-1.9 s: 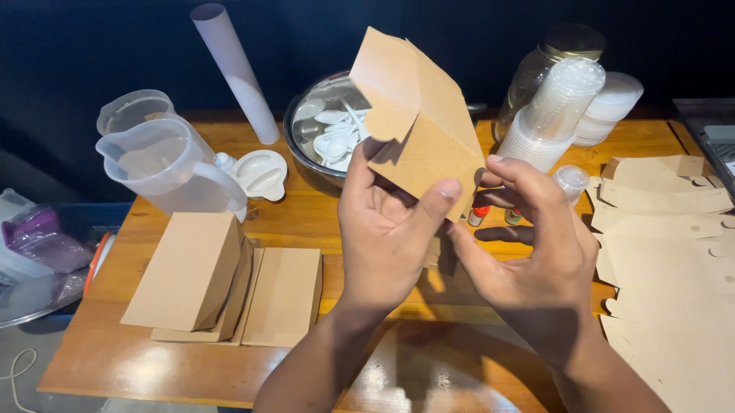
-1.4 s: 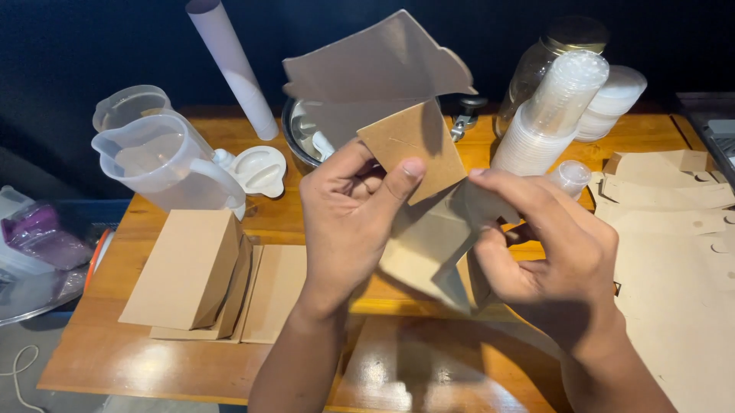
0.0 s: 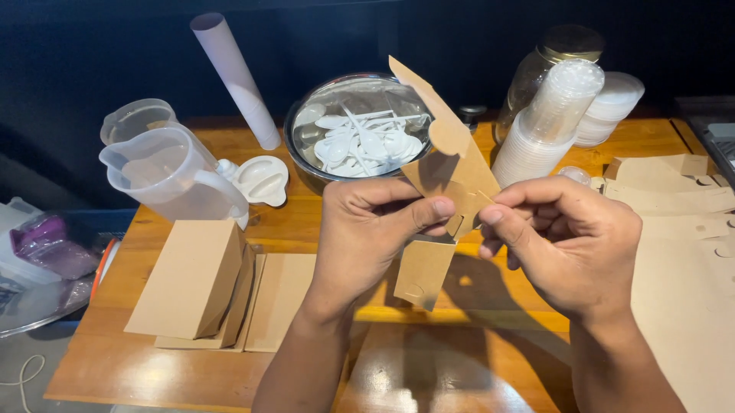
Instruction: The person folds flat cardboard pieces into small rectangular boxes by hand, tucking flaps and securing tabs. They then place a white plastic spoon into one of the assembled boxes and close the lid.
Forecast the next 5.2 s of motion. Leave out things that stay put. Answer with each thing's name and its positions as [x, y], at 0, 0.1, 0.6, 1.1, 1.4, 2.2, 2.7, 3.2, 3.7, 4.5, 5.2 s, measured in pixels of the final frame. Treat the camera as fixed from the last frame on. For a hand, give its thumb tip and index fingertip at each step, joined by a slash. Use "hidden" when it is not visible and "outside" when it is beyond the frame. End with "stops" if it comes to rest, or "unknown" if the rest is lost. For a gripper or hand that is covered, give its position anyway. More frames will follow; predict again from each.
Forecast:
folded brown cardboard box: [442, 189] [450, 184] [455, 185] [455, 134] [465, 142] [474, 200] [478, 199] [475, 196] [459, 185] [487, 172] [465, 260]
left hand: [454, 202]/[446, 213] [457, 201]/[453, 218] [464, 203]/[459, 226] [461, 201]/[479, 180] [468, 198]/[475, 194] [477, 213]/[466, 226] [479, 215]/[484, 200] [483, 211]/[444, 232] [456, 198]/[454, 197] [349, 175]/[357, 126] [449, 198]/[437, 187]
right hand: [485, 211]/[498, 209] [491, 205]/[504, 207] [488, 202]/[501, 204] [534, 186]/[484, 194] [526, 191]/[539, 220] [498, 198]/[509, 209] [514, 182]/[517, 191] [512, 184]/[515, 196] [484, 199]/[496, 215] [575, 177]/[566, 145] [508, 191]/[508, 165]

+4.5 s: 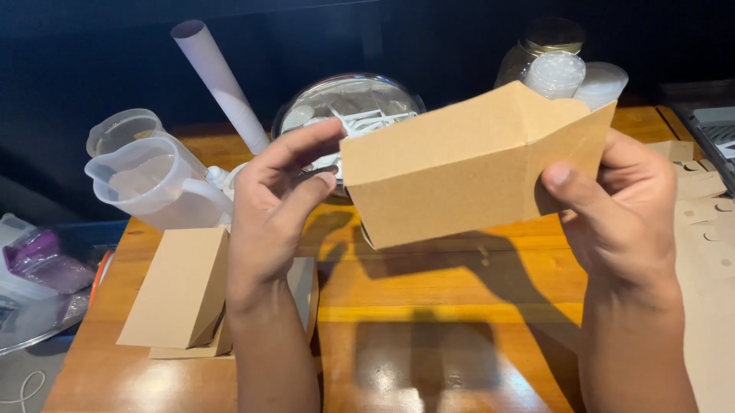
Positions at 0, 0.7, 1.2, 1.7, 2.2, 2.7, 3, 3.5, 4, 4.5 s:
folded brown cardboard box: [471, 166] [450, 255] [464, 293] [485, 229] [428, 176] [425, 156] [417, 154] [413, 155] [402, 156] [406, 162]
left hand: [332, 176]/[338, 126] [430, 194]/[418, 184] [464, 241]/[457, 223] [484, 282]/[481, 264] [491, 237]/[477, 236] [456, 220]/[455, 185] [466, 226]/[462, 205] [465, 219]/[462, 216] [466, 209]/[466, 212] [462, 203]/[454, 195]
right hand: [555, 167]/[547, 136] [491, 185]/[490, 158] [485, 226]/[464, 194] [489, 220]/[511, 177] [504, 222]/[527, 208] [500, 227]/[524, 220] [507, 204]/[532, 218] [503, 192]/[533, 209] [490, 197]/[519, 194] [502, 188]/[514, 188]

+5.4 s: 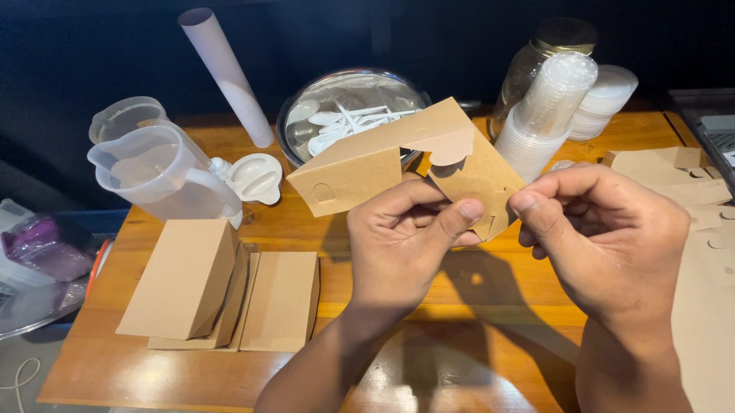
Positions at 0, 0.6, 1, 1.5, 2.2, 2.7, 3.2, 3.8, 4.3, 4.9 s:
folded brown cardboard box: [411, 164] [408, 166] [410, 162] [411, 158] [417, 127] [451, 130] [442, 164] [442, 182] [426, 186] [428, 182]
left hand: [477, 206]/[461, 218] [472, 205]/[452, 220] [480, 207]/[456, 223] [482, 215]/[473, 211] [489, 209]/[520, 200] [497, 206]/[491, 177] [499, 216]/[494, 182] [500, 214]/[489, 176] [498, 217]/[483, 199] [494, 218]/[479, 196]
right hand: [518, 195]/[529, 197] [510, 201]/[515, 210] [514, 191]/[520, 204] [517, 189]/[525, 198] [584, 187]/[532, 192] [550, 213]/[554, 193] [540, 182]/[560, 167] [521, 189]/[545, 186] [510, 199]/[528, 204] [507, 205]/[527, 215]

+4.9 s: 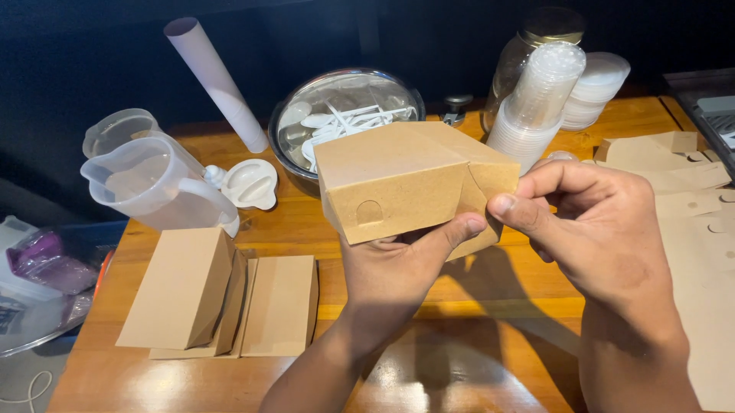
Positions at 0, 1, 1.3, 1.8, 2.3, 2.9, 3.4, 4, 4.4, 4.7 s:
folded brown cardboard box: [413, 181] [411, 176] [412, 180] [496, 149] [493, 157] [462, 157] [500, 157] [516, 161] [525, 161] [530, 165]
left hand: [479, 215]/[462, 193] [470, 208]/[456, 187] [430, 202]/[416, 149] [404, 248]/[415, 221] [380, 158]/[376, 113] [381, 178]/[368, 109] [410, 232]/[410, 91] [445, 244]/[452, 114] [450, 254]/[467, 121] [446, 268]/[476, 125]
right hand: [494, 201]/[514, 209] [485, 205]/[498, 216] [473, 297]/[513, 141] [564, 162]/[567, 57] [580, 168]/[570, 82] [496, 186]/[521, 99] [590, 135]/[594, 85] [552, 148]/[601, 96] [573, 137]/[608, 89] [572, 130]/[604, 93]

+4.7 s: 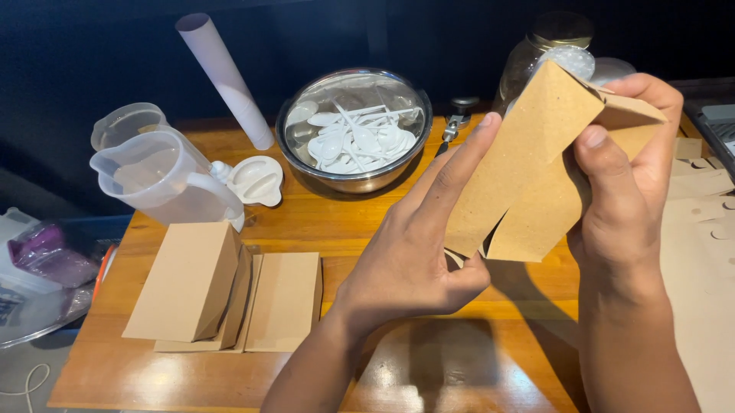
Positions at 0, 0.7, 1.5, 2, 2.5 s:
folded brown cardboard box: [546, 164] [541, 164] [571, 160] [331, 273] [283, 296]
left hand: [459, 265]/[495, 122] [468, 251]/[480, 115] [556, 302]/[541, 157] [353, 342]/[322, 265] [295, 309]/[276, 304]
right hand: [588, 130]/[619, 94] [574, 147]/[623, 96] [697, 148]/[640, 87] [634, 253]/[620, 149] [549, 377]/[550, 356]

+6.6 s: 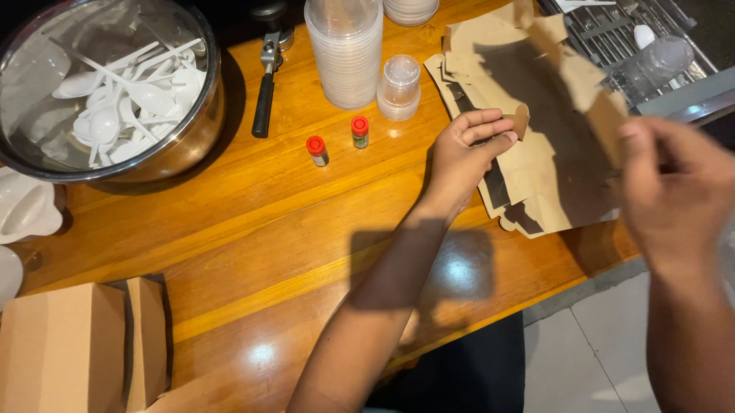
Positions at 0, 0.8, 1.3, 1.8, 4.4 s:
bunch of flat cardboard blanks: [580, 86] hidden hidden hidden [634, 73]
single flat cardboard blank: [534, 132] [534, 132] [534, 132] [534, 132] [459, 263]
left hand: [515, 136]/[501, 117] [500, 185]/[462, 159] [472, 163]/[465, 163] [467, 167]/[474, 160] [400, 283]/[417, 230]

